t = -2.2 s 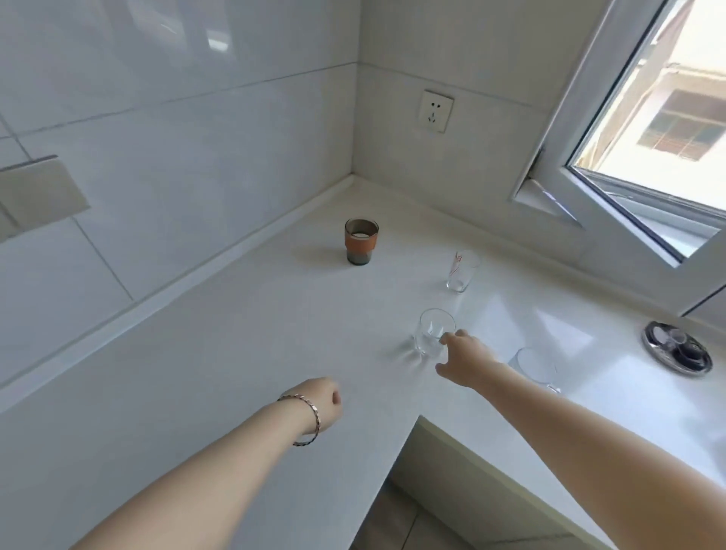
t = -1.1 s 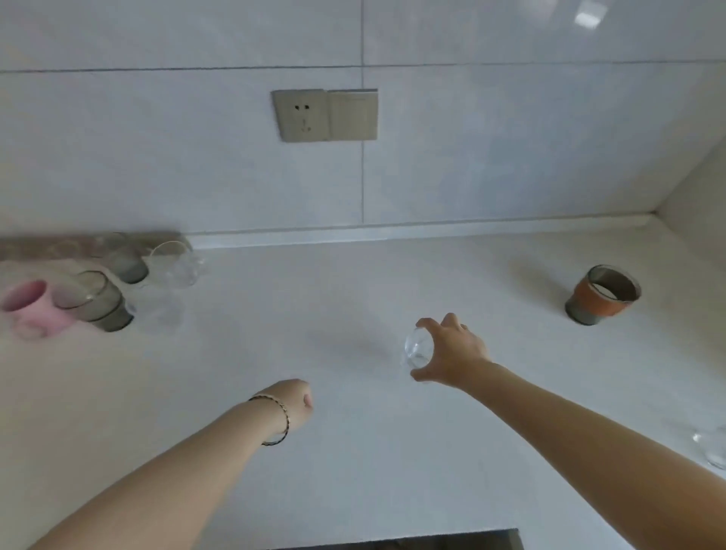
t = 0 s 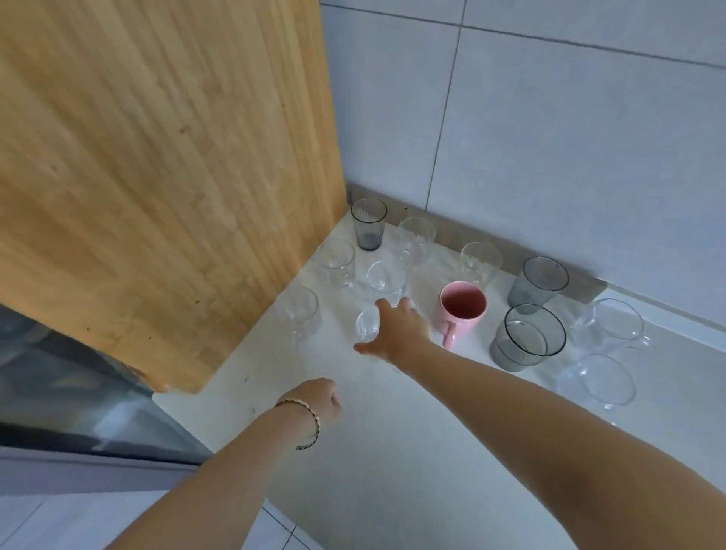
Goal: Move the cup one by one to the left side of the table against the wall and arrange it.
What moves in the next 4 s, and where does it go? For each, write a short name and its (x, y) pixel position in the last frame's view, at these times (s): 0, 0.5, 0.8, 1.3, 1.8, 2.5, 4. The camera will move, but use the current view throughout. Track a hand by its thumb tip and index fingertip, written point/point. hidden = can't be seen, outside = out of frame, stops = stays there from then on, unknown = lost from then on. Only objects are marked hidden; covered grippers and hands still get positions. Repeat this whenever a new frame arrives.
clear glass mug with thick base: (371, 327) (354, 328) stops
wide clear glass mug: hidden hidden hidden hidden hidden outside (410, 360)
left hand: (329, 397)/(333, 404) (333, 396)/(334, 406) (453, 408)/(460, 420) outside outside outside (367, 413)/(369, 423)
right hand: (356, 345)/(379, 308) (370, 348)/(391, 325) (548, 458)/(549, 439) outside unknown

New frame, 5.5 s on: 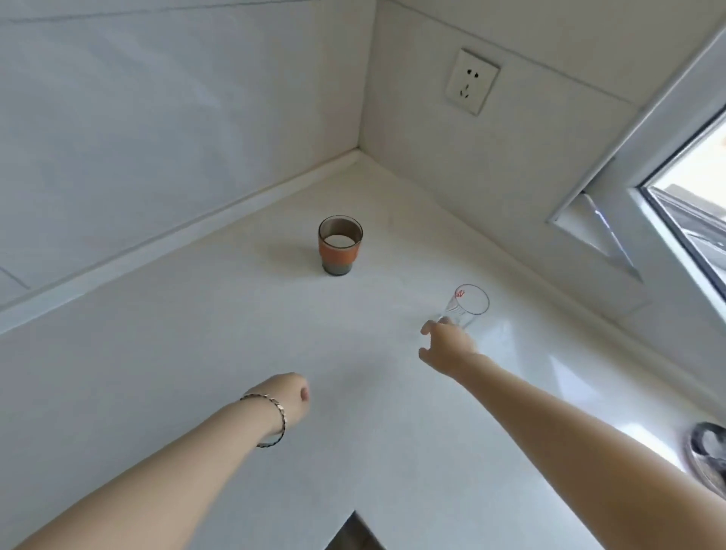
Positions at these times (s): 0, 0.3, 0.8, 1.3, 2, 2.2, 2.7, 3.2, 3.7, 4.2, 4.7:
clear glass with red print: (465, 306) (454, 312) (389, 313) (88, 461) outside outside outside stops
smoky glass with orange sleeve: (339, 245) (339, 245) (339, 245) (339, 245) (339, 245) (339, 245) (339, 245) (339, 245) (336, 248) (306, 275) (24, 515)
left hand: (301, 393)/(306, 397) (319, 380)/(324, 384) (240, 393)/(243, 399) outside unknown
right hand: (423, 346)/(424, 327) (448, 311)/(462, 284) (384, 325)/(386, 288) (62, 498)/(49, 430) outside outside outside (251, 394)/(254, 379) (321, 251)/(350, 214) (291, 286)/(308, 242) outside

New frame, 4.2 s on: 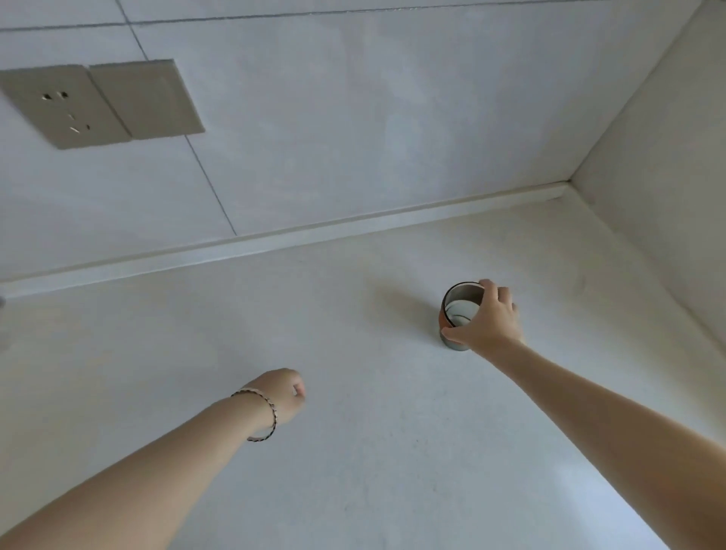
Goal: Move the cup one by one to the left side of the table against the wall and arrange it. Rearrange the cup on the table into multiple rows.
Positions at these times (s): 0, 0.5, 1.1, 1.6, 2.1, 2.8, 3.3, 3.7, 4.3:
smoky glass with orange sleeve: (459, 315) (195, 424) outside outside outside stops
left hand: (297, 387)/(302, 393) outside outside outside outside outside outside outside outside
right hand: (443, 327)/(478, 283) (132, 485)/(168, 386) outside outside outside outside outside outside outside

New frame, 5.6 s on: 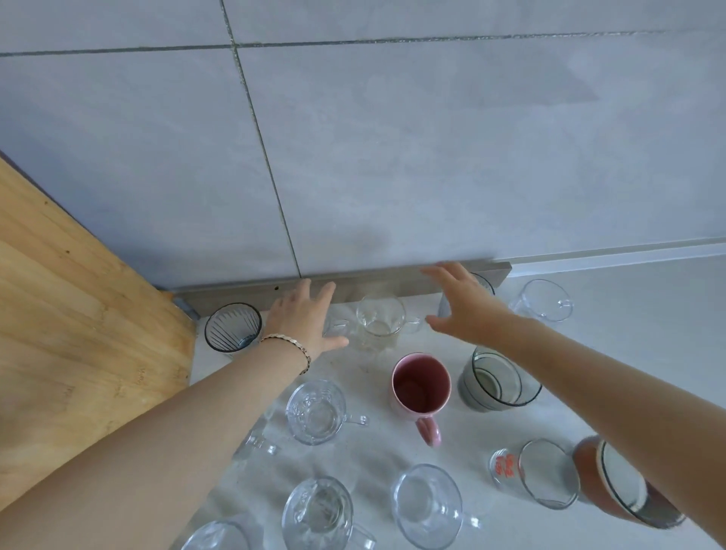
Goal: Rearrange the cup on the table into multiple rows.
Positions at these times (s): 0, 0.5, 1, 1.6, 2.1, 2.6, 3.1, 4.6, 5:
pink ceramic mug: (421, 388) (421, 388) (421, 388) (421, 388) (421, 388) (421, 388) (421, 388) (415, 385) (403, 393)
ribbed grey glass tumbler: (465, 297) (463, 299) (475, 308) (476, 305) (469, 309) stops
tall clear glass mug: (541, 303) (541, 303) (536, 306) (526, 305) (532, 307) stops
round clear glass mug: (250, 439) (250, 439) (250, 439) (250, 439) (250, 439) (231, 427) (231, 411) (220, 414) (220, 414)
patterned clear glass mug: (316, 411) (316, 411) (316, 411) (316, 411) (316, 411) (309, 409) (306, 413) (330, 418) (330, 418)
left hand: (347, 336)/(331, 281) (456, 321)/(455, 285) (489, 322)/(474, 268) (490, 321)/(470, 267) (337, 405)/(331, 370) (240, 448)/(209, 388) (253, 428)/(211, 393) (305, 402)/(299, 364) (295, 432)/(297, 400)
right hand: (425, 315)/(420, 263) (462, 321)/(475, 265) (537, 294)/(542, 271) (520, 323)/(541, 277) (442, 365)/(432, 329) (290, 444)/(318, 368) (296, 449)/(305, 368) (393, 409)/(433, 352) (411, 442)/(389, 358)

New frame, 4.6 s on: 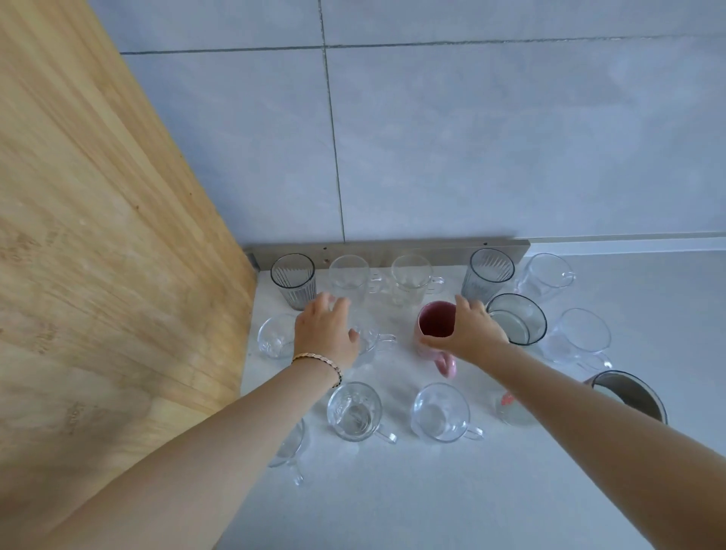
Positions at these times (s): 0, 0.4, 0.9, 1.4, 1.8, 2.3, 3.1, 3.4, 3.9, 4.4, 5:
pink ceramic mug: (437, 328) (426, 334) (418, 331) (422, 333) (422, 333) (417, 330) (431, 333) stops
plain clear glass mug: (577, 337) (577, 337) (577, 337) (577, 337) (577, 337) (577, 337) (577, 337) (577, 337) (571, 334) (565, 331) (563, 328)
left hand: (349, 324)/(345, 298) (340, 344)/(342, 324) (338, 350)/(340, 330) (428, 296)/(416, 249) (425, 287)/(416, 255) (434, 295)/(420, 255) (428, 268)/(409, 244) (387, 307)/(388, 296) (390, 339)/(392, 329) (389, 358)/(391, 345) (384, 362)/(386, 348)
right hand: (417, 339)/(454, 303) (430, 367)/(416, 304) (416, 367)/(426, 297) (493, 339)/(491, 292) (493, 339)/(490, 290) (407, 354)/(428, 303) (436, 327)/(460, 277) (490, 340)/(503, 285) (568, 346)/(578, 293) (574, 357)/(559, 299) (570, 351)/(562, 296)

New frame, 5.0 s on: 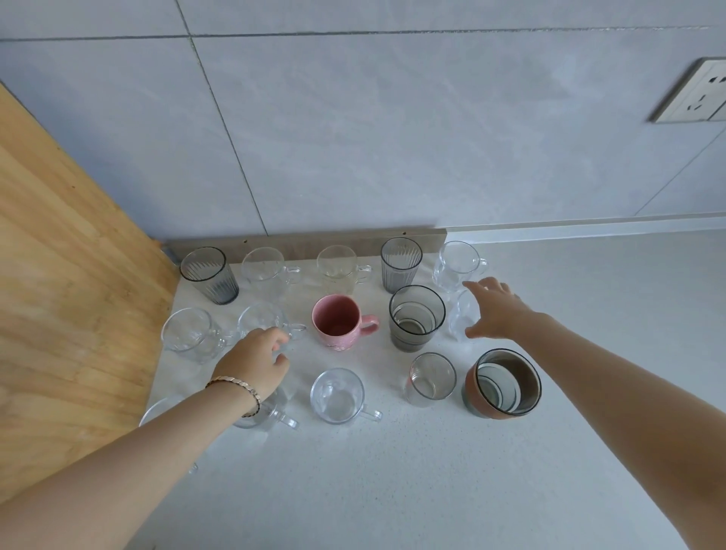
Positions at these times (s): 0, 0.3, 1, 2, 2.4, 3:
clear glass mug with thick base: (261, 411) (261, 411) (247, 411) (252, 398) stops
wide clear glass mug: (165, 415) (165, 415) (158, 437) (167, 402) stops
left hand: (279, 350)/(286, 337) (240, 371)/(242, 347) (175, 452)/(192, 387) (198, 417)/(161, 372) (335, 424)/(344, 355) (358, 414)/(345, 355)
right hand: (465, 333)/(463, 280) (352, 347)/(336, 311) (236, 447)/(231, 377) (252, 435)/(258, 355) (400, 385)/(421, 339) (408, 397)/(428, 352)

